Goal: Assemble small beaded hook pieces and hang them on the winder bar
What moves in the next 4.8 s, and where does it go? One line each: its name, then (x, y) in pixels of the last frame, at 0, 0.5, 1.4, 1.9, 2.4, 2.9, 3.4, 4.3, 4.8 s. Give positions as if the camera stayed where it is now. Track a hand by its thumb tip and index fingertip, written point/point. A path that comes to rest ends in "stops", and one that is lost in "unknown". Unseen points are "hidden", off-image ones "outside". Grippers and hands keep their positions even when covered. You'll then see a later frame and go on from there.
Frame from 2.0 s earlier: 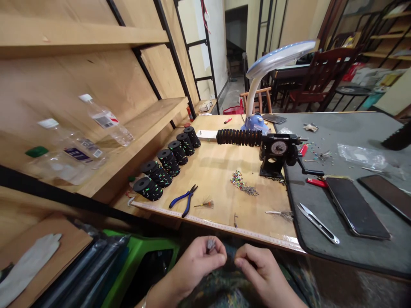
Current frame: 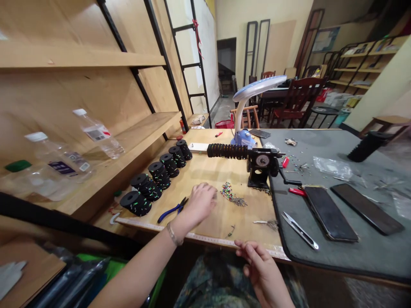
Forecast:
silver thread snips: (300, 230) (300, 230) (298, 260) (278, 299) (281, 300) (298, 288) (303, 223) (275, 217) (275, 217)
left hand: (216, 202)/(219, 197) (261, 258)/(253, 264) (249, 263)/(248, 274) (251, 273)/(254, 284) (255, 282)/(259, 293) (257, 282)/(259, 292) (248, 280)/(248, 285) (188, 236)/(190, 242) (193, 260)/(199, 254)
right hand: (245, 244)/(243, 249) (262, 249)/(257, 251) (299, 257)/(290, 258) (277, 284)/outside (280, 284)/(267, 307) (296, 283)/(286, 302) (303, 228)/(304, 221) (217, 243)/(216, 253) (208, 235)/(208, 243)

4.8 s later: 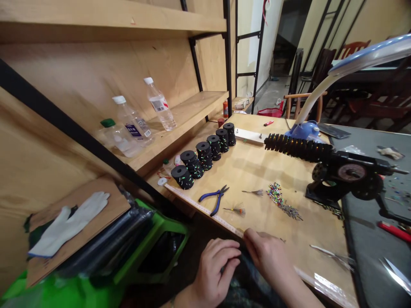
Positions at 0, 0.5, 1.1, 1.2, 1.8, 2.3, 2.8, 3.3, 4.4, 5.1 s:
small beaded hook piece on thin line: (280, 245) (280, 245) hidden hidden hidden hidden (275, 255) (275, 256) (272, 255) (273, 249)
left hand: (234, 260)/(242, 256) (232, 253)/(238, 240) (232, 250)/(238, 231) (233, 250)/(238, 232) (236, 247)/(237, 232) (244, 247)/(250, 237) (272, 259)/(274, 268) (268, 253)/(265, 261) (270, 254)/(268, 262) (266, 245)/(263, 254)
right hand: (248, 236)/(247, 244) (245, 233)/(244, 238) (251, 237)/(251, 246) (258, 241)/(257, 251) (281, 258)/(280, 269) (282, 256)/(280, 267) (280, 260)/(280, 271) (287, 261)/(287, 268) (280, 254)/(280, 267) (290, 256)/(283, 258)

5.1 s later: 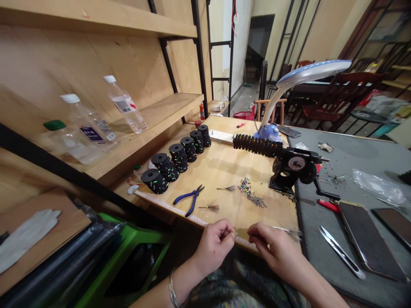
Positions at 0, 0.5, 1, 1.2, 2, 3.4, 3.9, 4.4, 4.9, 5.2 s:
small beaded hook piece on thin line: (242, 235) (240, 235) (245, 238) (246, 238) (250, 230) (253, 228) stops
left hand: (235, 232)/(232, 241) (235, 236)/(233, 244) (241, 244)/(242, 231) (246, 242)/(246, 241) (255, 237)/(252, 240) (254, 228)/(250, 236) (250, 226)/(246, 235) (251, 227)/(248, 235) (252, 228)/(250, 235) (255, 229)/(252, 236)
right hand: (254, 237)/(249, 240) (250, 238)/(243, 242) (249, 236)/(240, 226) (248, 236)/(238, 220) (251, 229)/(248, 230) (260, 230)/(261, 237) (257, 231)/(257, 231) (259, 225)/(264, 234) (258, 228)/(255, 230) (260, 228)/(259, 234)

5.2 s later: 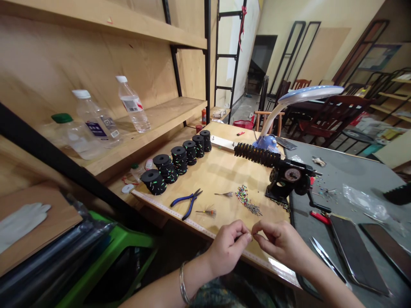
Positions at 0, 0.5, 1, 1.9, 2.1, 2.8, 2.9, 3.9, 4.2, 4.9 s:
right hand: (256, 235)/(254, 241) (258, 235)/(258, 242) (257, 233)/(258, 241) (342, 214)/(335, 204) (335, 204)/(326, 192) (330, 185)/(323, 185) (328, 180)/(321, 180) (315, 184)/(311, 183) (284, 184)/(278, 185) (328, 194)/(326, 185)

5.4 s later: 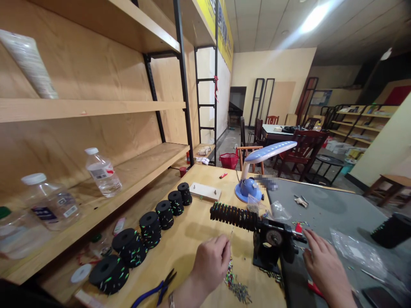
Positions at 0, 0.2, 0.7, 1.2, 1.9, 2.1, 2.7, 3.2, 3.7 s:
left hand: (227, 244)/(229, 253) (229, 241)/(229, 250) (233, 221)/(228, 232) (239, 217)/(230, 232) (232, 213)/(233, 225) (230, 215)/(233, 227) (242, 255)/(236, 259) (241, 246)/(236, 251) (241, 250)/(234, 257)
right hand: (306, 247)/(302, 235) (298, 242)/(294, 238) (298, 253)/(291, 249) (297, 254)/(290, 249) (250, 260)/(244, 249) (238, 256)/(234, 265) (239, 273)/(237, 288) (234, 276)/(235, 290) (277, 265)/(275, 266)

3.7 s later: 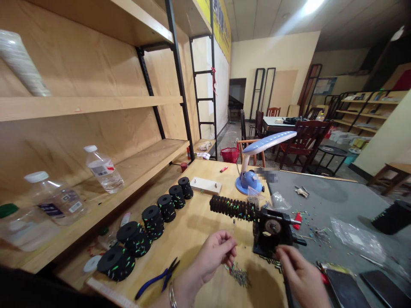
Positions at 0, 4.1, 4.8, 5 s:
left hand: (239, 239)/(233, 245) (237, 207)/(240, 205) stops
right hand: (276, 252)/(274, 253) (293, 293)/(289, 283) (249, 269)/(247, 273) (240, 266)/(237, 269)

